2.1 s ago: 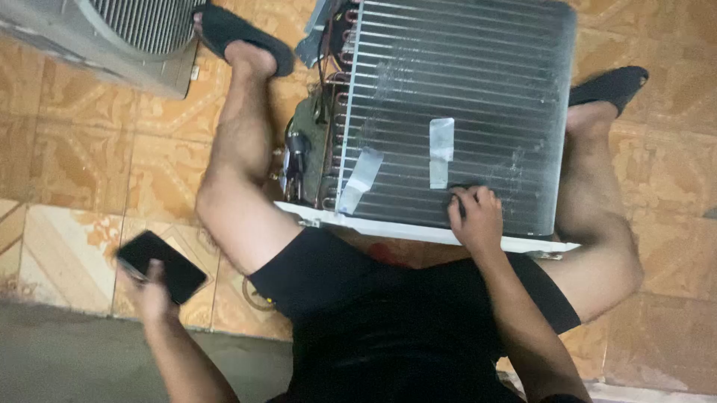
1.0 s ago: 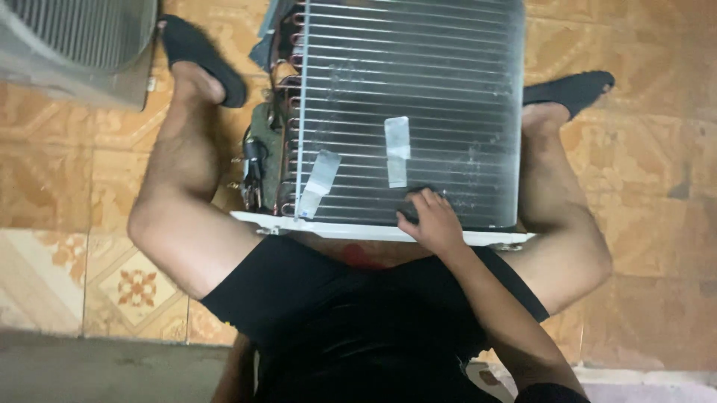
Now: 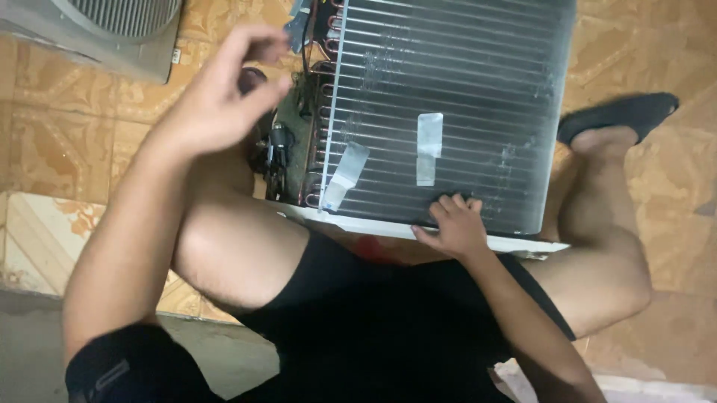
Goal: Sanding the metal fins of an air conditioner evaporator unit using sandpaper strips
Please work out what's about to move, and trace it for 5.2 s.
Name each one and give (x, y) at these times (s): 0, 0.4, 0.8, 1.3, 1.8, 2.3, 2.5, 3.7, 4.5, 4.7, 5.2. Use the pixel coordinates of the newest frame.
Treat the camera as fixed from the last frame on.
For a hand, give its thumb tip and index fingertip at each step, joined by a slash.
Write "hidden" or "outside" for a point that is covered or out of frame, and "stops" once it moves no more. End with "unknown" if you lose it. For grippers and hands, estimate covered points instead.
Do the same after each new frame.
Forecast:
plain grey sandpaper strip: (428, 148) (428, 148) (428, 148) (428, 148) (428, 148) (428, 148) (427, 140) (378, 136) stops
left hand: (285, 86)/(283, 37) (351, 51)/(360, 32) (384, 158)/(392, 151) (350, 138)/(356, 118) (348, 135)/(353, 120) (331, 147)/(326, 151) (344, 152)/(333, 153) (327, 120)/(333, 113) (335, 126)/(345, 107) (334, 127)/(344, 111) (337, 126)/(344, 104)
right hand: (413, 227)/(435, 213) (410, 226)/(427, 201) (362, 212)/(374, 208) (358, 208)/(377, 213) (357, 210)/(376, 216) (408, 147)/(431, 160) (422, 136)/(453, 135) (380, 129)/(376, 119) (377, 130)/(373, 114) (375, 131)/(371, 117) (377, 129)/(373, 111)

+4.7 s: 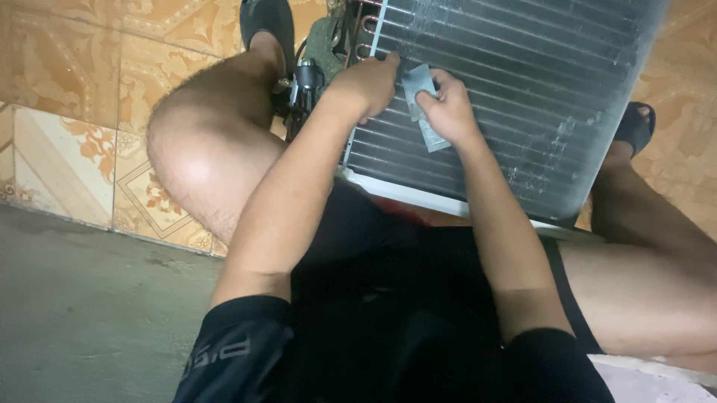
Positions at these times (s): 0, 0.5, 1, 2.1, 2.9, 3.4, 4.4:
grey sandpaper strip with blue mark: hidden hidden hidden (621, 196) (604, 206) (594, 207) (599, 201)
plain grey sandpaper strip: (425, 107) (423, 106) (428, 107) (587, 203) (567, 189) (572, 190) (569, 184)
left hand: (377, 90)/(388, 71) (379, 89)/(387, 62) (380, 93)/(389, 70) (503, 197)/(510, 165) (505, 202)/(512, 183) (504, 197)/(511, 185) (499, 192)/(507, 191)
right hand: (423, 97)/(418, 80) (424, 95)/(421, 73) (427, 99)/(425, 59) (572, 207)/(573, 212) (563, 194)/(561, 204) (557, 193)/(553, 203) (561, 193)/(557, 188)

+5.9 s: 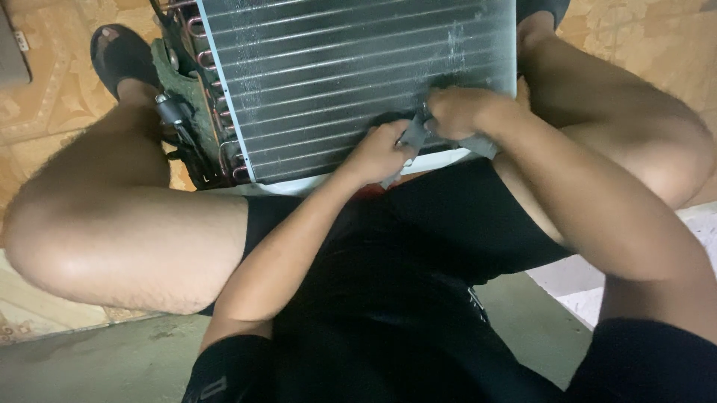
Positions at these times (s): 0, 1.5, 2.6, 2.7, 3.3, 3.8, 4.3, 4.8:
grey sandpaper strip with blue mark: (408, 143) (406, 148) (399, 136) (399, 135) (400, 136) (392, 120) (391, 130) (392, 133)
plain grey sandpaper strip: (466, 137) (465, 141) (456, 130) (457, 129) (457, 129) (461, 108) (446, 114) (440, 110)
left hand: (409, 151)/(414, 134) (409, 157)/(405, 132) (395, 150)/(396, 126) (395, 150)/(399, 131) (393, 149)/(395, 123) (391, 128)/(404, 104) (390, 142)/(394, 115) (392, 143)/(396, 117)
right hand: (440, 128)/(449, 133) (434, 127)/(444, 133) (433, 122)/(435, 101) (432, 121)/(435, 101) (430, 121)/(432, 102) (428, 102)/(440, 92) (434, 114)/(432, 99) (445, 121)/(451, 122)

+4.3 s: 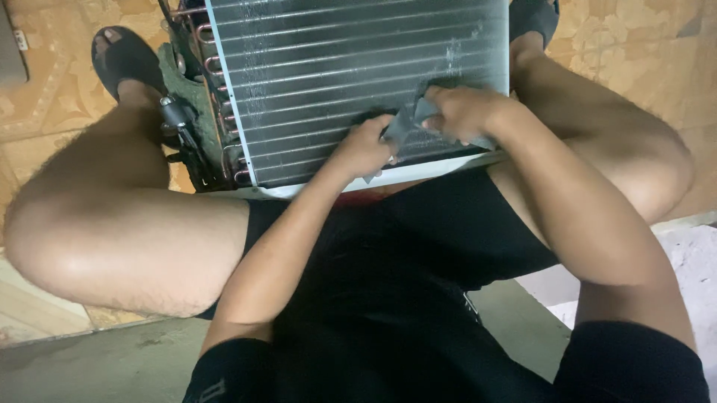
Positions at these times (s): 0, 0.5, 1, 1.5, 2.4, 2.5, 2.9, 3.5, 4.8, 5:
grey sandpaper strip with blue mark: (392, 137) (393, 139) (393, 146) (392, 148) (395, 149) (395, 148) (381, 126) (192, 77) hidden hidden
plain grey sandpaper strip: (446, 123) (440, 119) (447, 138) (447, 138) (447, 139) (446, 138) (429, 92) (389, 123) (279, 114) (296, 97)
left hand: (391, 148)/(395, 123) (393, 150)/(397, 124) (392, 162)/(397, 137) (396, 161)/(398, 140) (393, 157)/(396, 140) (392, 159)/(399, 144) (379, 140)/(392, 110) (171, 102)/(178, 55) (226, 132)/(231, 120) (213, 126)/(222, 115)
right hand: (434, 123)/(432, 108) (444, 130)/(450, 131) (429, 136)/(442, 140) (432, 136)/(443, 142) (430, 136)/(441, 146) (429, 140)/(441, 148) (433, 114)/(443, 101) (403, 136)/(388, 105) (286, 138)/(278, 92) (308, 120)/(296, 73)

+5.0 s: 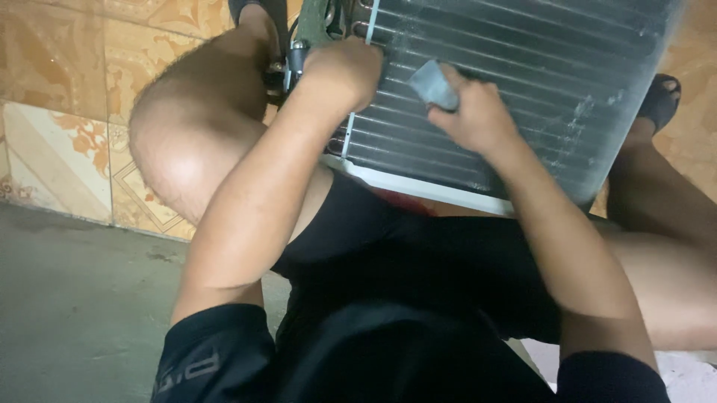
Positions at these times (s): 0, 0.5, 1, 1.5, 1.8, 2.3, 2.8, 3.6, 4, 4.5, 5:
grey sandpaper strip with blue mark: hidden (413, 2) outside outside outside outside outside outside stops
plain grey sandpaper strip: (435, 86) (458, 13) (491, 4) outside outside outside outside outside outside outside outside
left hand: (346, 82)/(355, 75) (387, 36)/outside outside outside outside outside outside outside outside outside outside
right hand: (437, 112)/(445, 64) (456, 44)/outside (490, 19)/outside outside outside outside outside outside outside (472, 3)/outside (466, 1)/outside

